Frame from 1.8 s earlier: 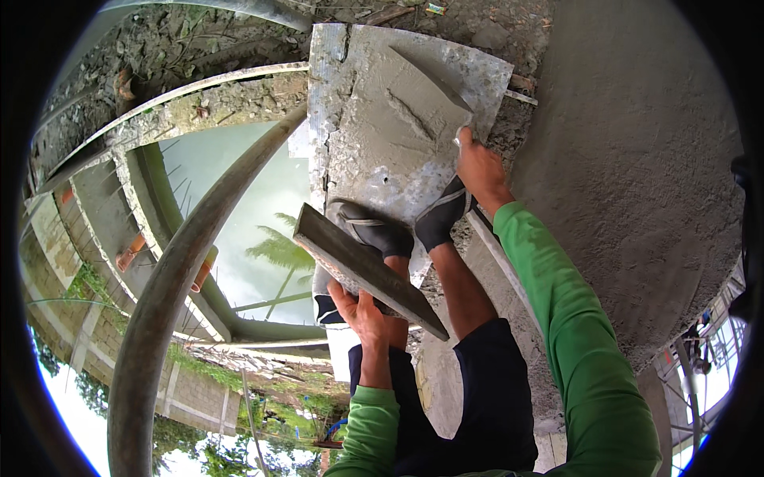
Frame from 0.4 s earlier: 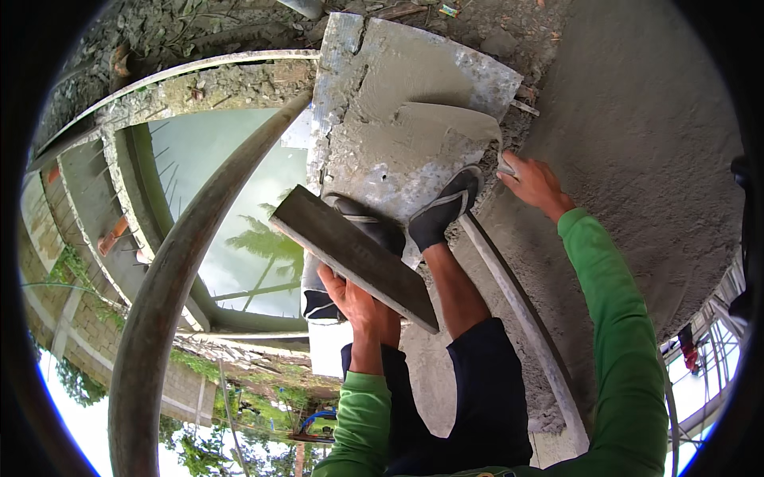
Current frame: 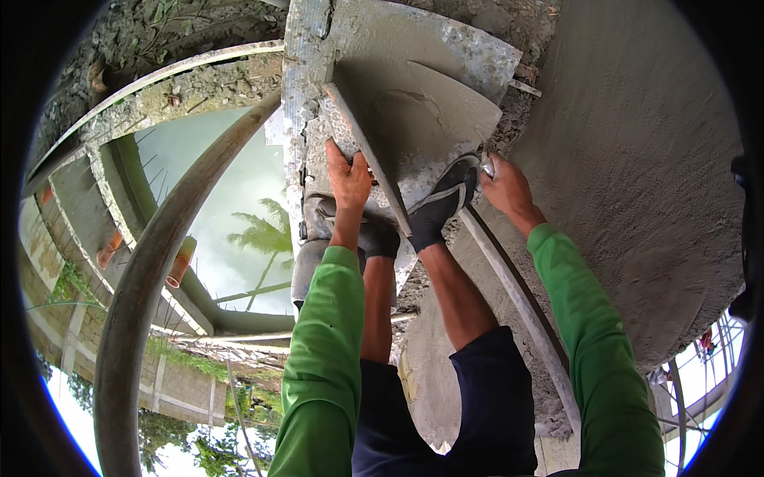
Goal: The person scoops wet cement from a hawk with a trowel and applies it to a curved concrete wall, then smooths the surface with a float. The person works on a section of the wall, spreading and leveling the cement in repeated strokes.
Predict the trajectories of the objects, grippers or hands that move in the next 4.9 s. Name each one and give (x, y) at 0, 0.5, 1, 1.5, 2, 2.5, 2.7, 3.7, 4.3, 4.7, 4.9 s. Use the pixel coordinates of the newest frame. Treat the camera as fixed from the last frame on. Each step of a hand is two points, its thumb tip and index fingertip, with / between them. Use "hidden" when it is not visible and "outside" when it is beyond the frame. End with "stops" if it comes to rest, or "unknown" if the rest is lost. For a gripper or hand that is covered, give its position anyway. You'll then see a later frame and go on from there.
pointed steel trowel with wooden handle: (468, 119) (415, 145) outside hidden hidden hidden hidden hidden hidden hidden hidden
orange rectangular plastering float: (368, 159) (287, 200) (268, 252) (197, 453) hidden hidden hidden hidden hidden hidden hidden
left hand: (359, 149)/(343, 132) (295, 234)/(274, 200) (256, 307)/(306, 254) unknown
right hand: (482, 175)/(486, 160) (441, 212)/(449, 205) outside unknown

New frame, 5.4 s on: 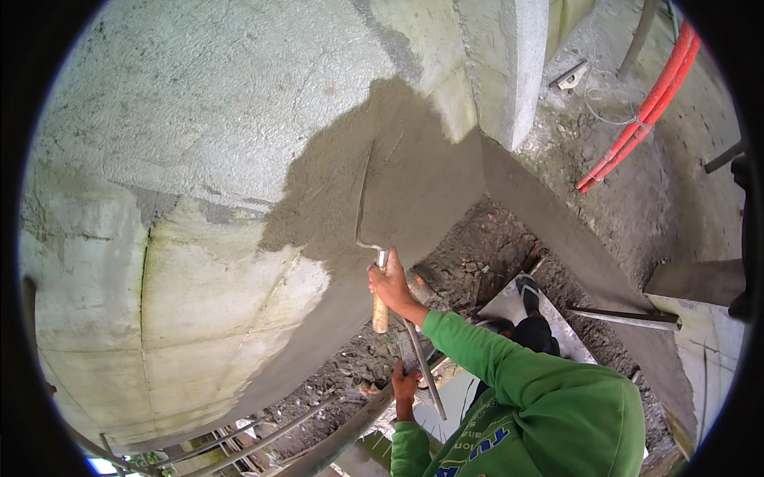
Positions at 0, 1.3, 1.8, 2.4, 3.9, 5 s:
pointed steel trowel with wooden handle: (362, 215) (384, 198) (387, 205) (375, 202) (347, 210) (457, 168)
right hand: (370, 264)/(381, 256) (375, 246)/(385, 241) (379, 257)/(387, 253) (368, 261)/(379, 254) (338, 272)/(355, 256) (482, 201)/(491, 194)

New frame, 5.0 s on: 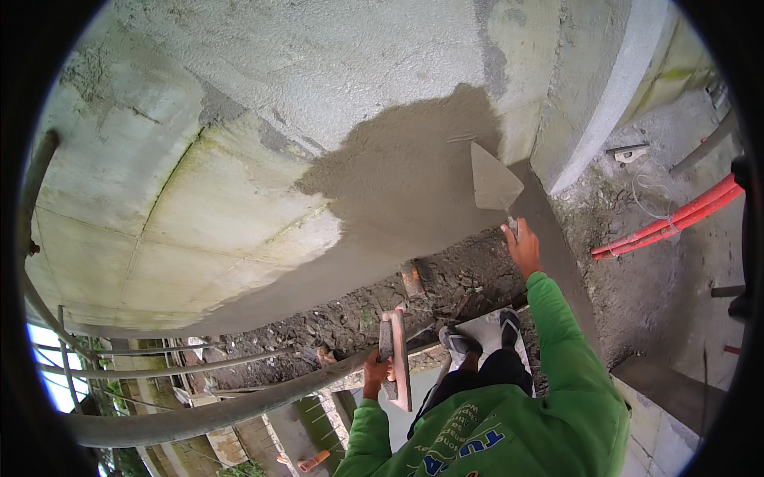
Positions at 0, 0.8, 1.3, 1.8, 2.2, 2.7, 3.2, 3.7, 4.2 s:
pointed steel trowel with wooden handle: (495, 188) (441, 193) (500, 183) (557, 320) (563, 331) (549, 340) (608, 301) (628, 273) hidden
orange rectangular plastering float: (395, 360) (423, 392) (440, 418) (458, 438) (464, 466) (455, 458) (462, 468) (468, 475) (486, 474)
left hand: (389, 359)/(387, 356) (418, 399)/(414, 395) (435, 423)/(430, 419) (454, 441)/(451, 437) (461, 472)/(459, 471) (450, 459)/(448, 461) (458, 473)/(453, 474) outside outside
right hand: (505, 227)/(515, 224) (476, 224)/(478, 210) (515, 223)/(520, 215) (561, 342)/(568, 336) (568, 345)/(568, 346) (553, 349)/(558, 347) (587, 330)/(591, 329) (616, 283)/(627, 275) (420, 467)/(404, 459)

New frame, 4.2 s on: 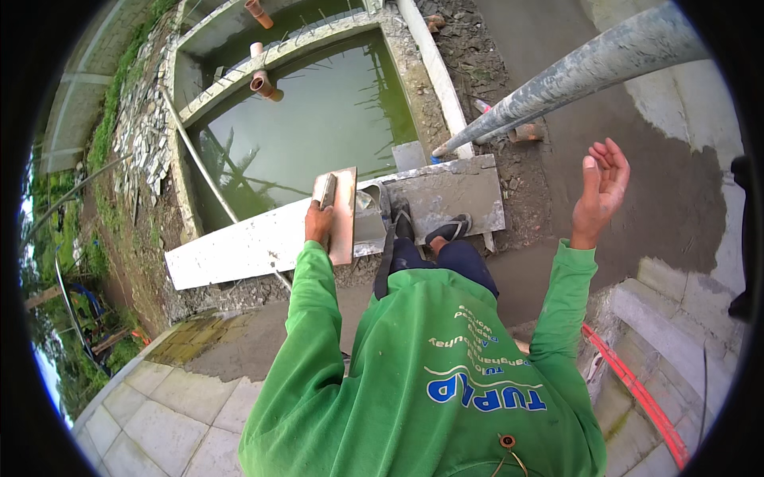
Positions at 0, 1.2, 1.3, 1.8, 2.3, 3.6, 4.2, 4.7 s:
orange rectangular plastering float: (334, 215) (506, 246) (514, 255) (515, 262) (525, 257) (551, 301) (552, 310) (537, 326)
blue sponge: hidden hidden hidden hidden (351, 235) (678, 195) (675, 182) (683, 131)
left hand: (329, 207)/(320, 203) (365, 221)/(363, 225) (369, 227)/(368, 229) (375, 248)/(373, 248) (352, 223)/(353, 227) (686, 176)/(684, 185) (683, 165)/(680, 168) (690, 124)/(683, 114)
right hand: (592, 157)/(606, 141) (515, 251)/(516, 243) (525, 259)/(523, 253) (525, 265)/(523, 259) (531, 260)/(536, 257) (545, 308)/(546, 307) (545, 318)/(547, 318) (532, 333)/(534, 332)

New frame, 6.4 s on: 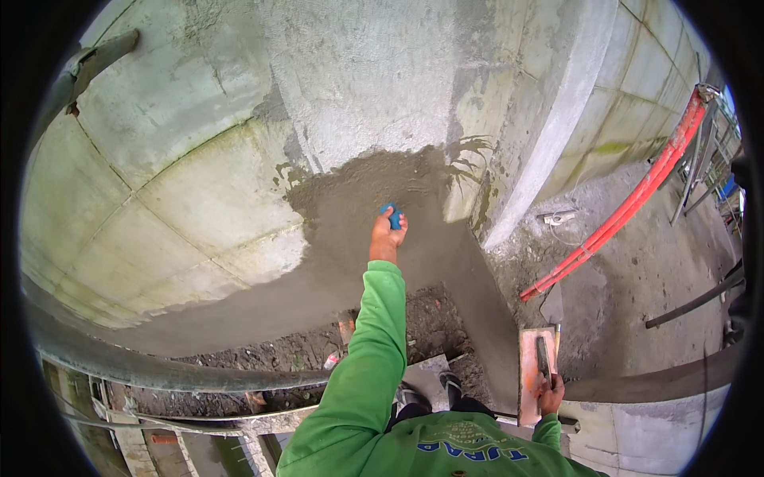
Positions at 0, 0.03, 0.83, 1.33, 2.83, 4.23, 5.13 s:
orange rectangular plastering float: (540, 372) (539, 373) (548, 376) (530, 351) (433, 153) (436, 175) (435, 145)
blue sponge: (392, 216) (389, 231) (424, 281) (393, 277) (222, 402) (218, 408) (229, 400)
left hand: (390, 206)/(391, 211) (385, 222)/(387, 227) (419, 268)/(421, 269) (389, 263)/(393, 269) (228, 390)/(225, 377) (224, 393)/(216, 380) (234, 388)/(232, 371)
right hand: (545, 381)/(546, 377) (545, 381)/(546, 376) (554, 379)/(555, 376) (538, 355)/(538, 353) (436, 161)/(441, 149) (445, 178)/(449, 173) (437, 149)/(445, 138)

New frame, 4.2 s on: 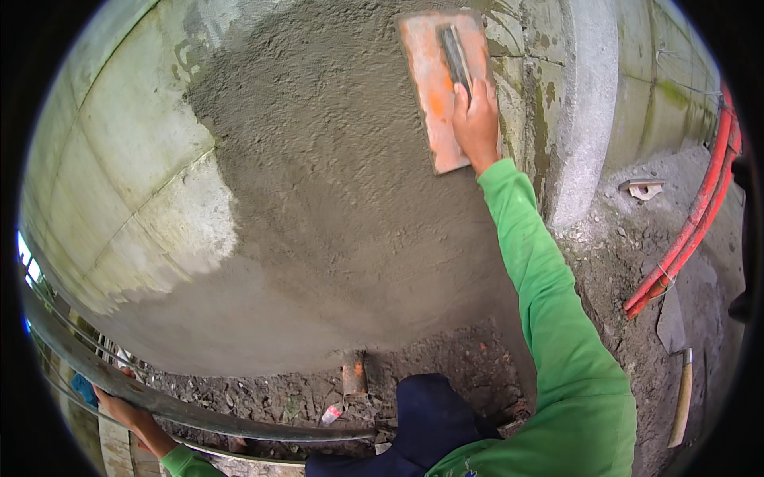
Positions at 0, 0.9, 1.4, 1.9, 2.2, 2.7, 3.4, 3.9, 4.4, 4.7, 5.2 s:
orange rectangular plastering float: (449, 91) (424, 24) (336, 67) (383, 65) (313, 70) (318, 88) (292, 104) (342, 62) (273, 47) (293, 53) (273, 67)
blue sponge: (85, 389) (95, 386) (91, 388) (95, 388) (96, 387) stops
left hand: (97, 378)/(100, 362) (104, 377)/(114, 360) (96, 377)/(114, 360) (106, 361)/(112, 365) (109, 358)/(112, 361) (108, 358)/(109, 363) (108, 358)/(109, 361) (113, 355)/(110, 358) stops
right hand: (463, 92)/(471, 89) (427, 25)/(439, 16) (350, 55)/(353, 36) (381, 64)/(379, 44) (323, 58)/(316, 38) (322, 86)/(305, 71) (298, 95)/(295, 75) (333, 65)/(329, 41) (265, 56)/(254, 36) (282, 60)/(274, 40) (278, 67)/(275, 48)

